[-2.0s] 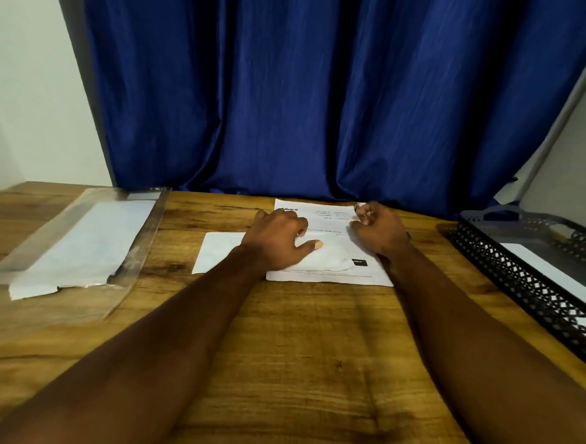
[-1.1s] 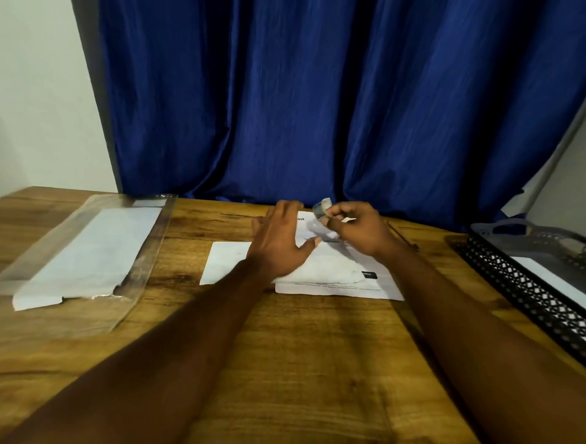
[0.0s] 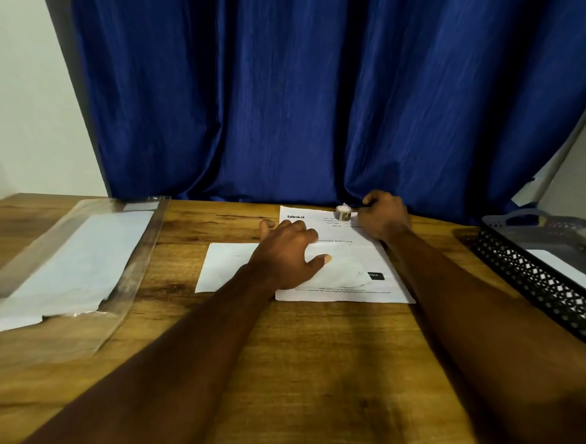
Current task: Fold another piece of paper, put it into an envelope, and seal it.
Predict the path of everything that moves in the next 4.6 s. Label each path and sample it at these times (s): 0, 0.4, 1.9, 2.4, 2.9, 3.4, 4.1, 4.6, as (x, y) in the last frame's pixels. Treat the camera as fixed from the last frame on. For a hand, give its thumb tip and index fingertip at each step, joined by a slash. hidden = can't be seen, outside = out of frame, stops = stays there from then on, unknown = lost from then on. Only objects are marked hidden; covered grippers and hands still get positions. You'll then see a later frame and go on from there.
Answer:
postage stamp: hidden hidden (370, 215) (369, 214) (351, 220) (338, 244) (339, 240) (341, 239)
left hand: (329, 251)/(317, 237) (330, 251)/(317, 238) (330, 253)/(317, 239) (329, 252)/(317, 238) (329, 253)/(318, 236) (316, 241)/(311, 228) (322, 246)/(312, 229) (327, 247)/(315, 228)
right hand: (364, 212)/(364, 206) (365, 220)/(371, 223) (370, 220)/(375, 217) (370, 217)/(373, 216) (353, 218)/(350, 217) (339, 240)/(333, 238) (335, 240)/(333, 219) (337, 234)/(334, 218)

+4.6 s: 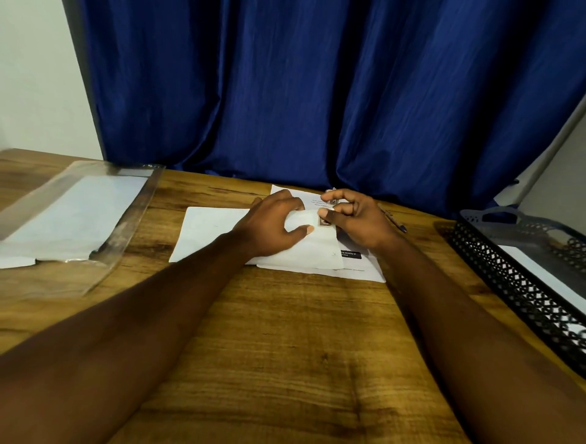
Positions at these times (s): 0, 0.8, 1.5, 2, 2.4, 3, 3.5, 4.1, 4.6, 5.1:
white envelope: (259, 238) (249, 242) (245, 241) (241, 243) (236, 240) (270, 202) (266, 186) (321, 193) (474, 173) (574, 281)
postage stamp: (325, 219) (318, 222) (312, 213) (311, 212) (308, 210) (333, 191) (321, 208) (355, 238) (514, 235) outside
left hand: (311, 225)/(301, 206) (308, 207)/(309, 213) (300, 202)/(302, 206) (308, 201)/(306, 206) (306, 199)/(303, 204) (297, 193)/(281, 168) (258, 185)/(247, 183) (299, 185)/(294, 197) (406, 182)/(390, 202) (516, 235)/(493, 255)
right hand: (321, 213)/(320, 198) (312, 217)/(313, 203) (314, 212)/(311, 216) (307, 220)/(307, 223) (304, 220)/(309, 231) (331, 198)/(328, 197) (312, 214)/(308, 210) (339, 191)/(331, 194) (507, 168)/(501, 169) outside

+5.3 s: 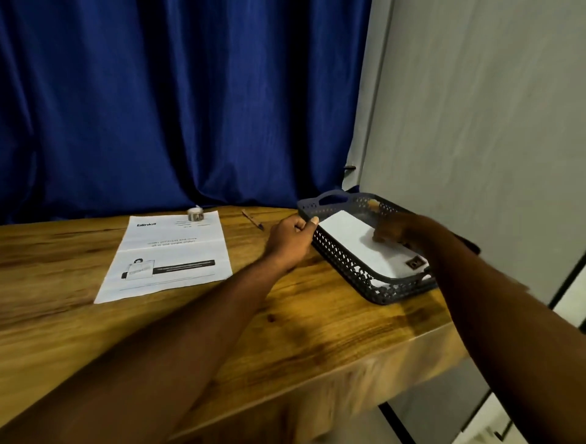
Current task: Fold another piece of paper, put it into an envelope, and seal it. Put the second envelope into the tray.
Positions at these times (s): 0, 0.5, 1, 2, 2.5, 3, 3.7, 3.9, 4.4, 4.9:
white envelope: (369, 245) (332, 235) stops
printed sheet of paper: (168, 254) (168, 254) (168, 254) (147, 263) (154, 266) (145, 268) (137, 271) (140, 269) (147, 268) (155, 265)
left hand: (316, 216)/(311, 233) (260, 206)/(250, 215) (197, 241)/(188, 231) (180, 247)/(167, 245) (174, 248)/(160, 247) (148, 243)/(110, 217) (112, 244)/(123, 239) (128, 244)/(131, 243) (146, 243)/(138, 234) (144, 243)/(135, 225)
right hand: (380, 236)/(378, 235) (277, 199)/(275, 196) (201, 220)/(202, 209) (204, 213)/(209, 204) (180, 231)/(192, 213) (176, 235)/(183, 216) (183, 231)/(176, 226) (179, 238)/(169, 236) (155, 241)/(160, 230) (174, 236)/(194, 221)

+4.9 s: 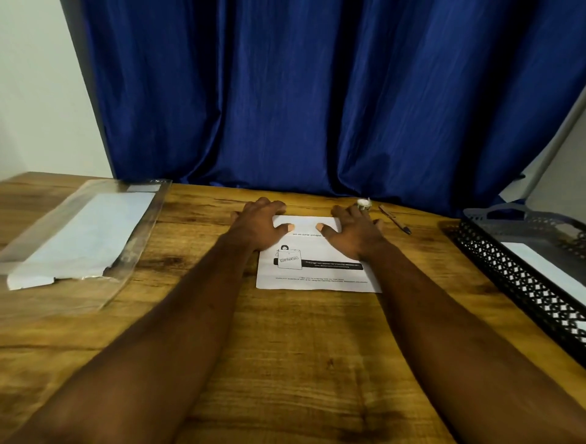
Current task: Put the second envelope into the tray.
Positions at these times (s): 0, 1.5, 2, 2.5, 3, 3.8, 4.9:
printed sheet of paper: (313, 253) (301, 234) (305, 234) (306, 224) (303, 222) (300, 223) (281, 226)
left hand: (292, 225)/(284, 205) (288, 222)/(284, 220) (291, 224)/(277, 201) (280, 209)/(279, 194) (272, 216)/(284, 210) (289, 225)/(286, 210) (258, 217)/(248, 204)
right hand: (318, 223)/(334, 210) (293, 225)/(292, 211) (316, 221)/(334, 210) (320, 225)/(337, 189) (335, 216)/(326, 210) (306, 224)/(311, 212) (298, 233)/(295, 211)

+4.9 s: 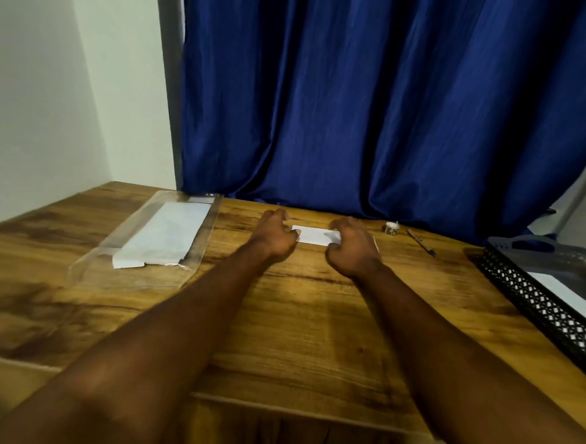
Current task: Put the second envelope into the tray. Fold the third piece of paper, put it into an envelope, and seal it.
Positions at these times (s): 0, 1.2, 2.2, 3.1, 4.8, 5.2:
printed sheet of paper: (320, 236) (330, 245) stops
white envelope with open flap: (167, 234) (167, 234) (167, 234) (151, 240) (289, 233) (303, 230)
clear plastic sleeve: (154, 242) (165, 238) (161, 237) (152, 232) (150, 241) (150, 241)
left hand: (300, 229)/(291, 217) (157, 244)/(165, 247) (156, 235)/(165, 228) (140, 236)/(151, 232) (298, 242)/(270, 199) (311, 261)/(319, 201)
right hand: (332, 246)/(331, 227) (181, 253)/(179, 246) (189, 258)/(183, 246) (174, 232)/(167, 232) (344, 224)/(349, 221) (376, 202)/(377, 216)

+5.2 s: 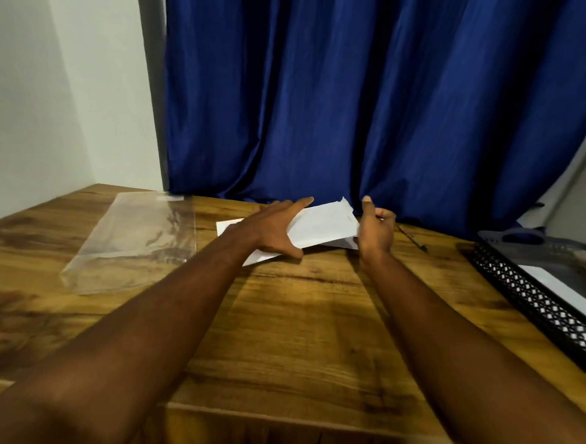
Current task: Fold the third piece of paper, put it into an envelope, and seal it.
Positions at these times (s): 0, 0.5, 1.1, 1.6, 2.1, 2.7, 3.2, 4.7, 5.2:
printed sheet of paper: (342, 243) (342, 243) (342, 243) (342, 243) (336, 240) (356, 212) (346, 242) (350, 234) (349, 235)
white envelope with open flap: (293, 229) (284, 238) (267, 250) (262, 255) (262, 256) (259, 256) (258, 254) (250, 256) (250, 257)
left hand: (302, 260)/(310, 198) (295, 264)/(303, 211) (319, 267)/(314, 207) (317, 274)/(312, 221) (319, 276)/(311, 228) (308, 246)/(303, 224) (297, 230)/(294, 219) (302, 240)/(298, 222) (299, 235)/(295, 217)
right hand: (367, 198)/(368, 213) (350, 234)/(353, 218) (339, 238)/(338, 226) (324, 241)/(329, 227) (326, 244)/(339, 234) (375, 215)/(368, 216) (338, 232)/(351, 242) (351, 224)/(349, 218) (351, 226)/(348, 216)

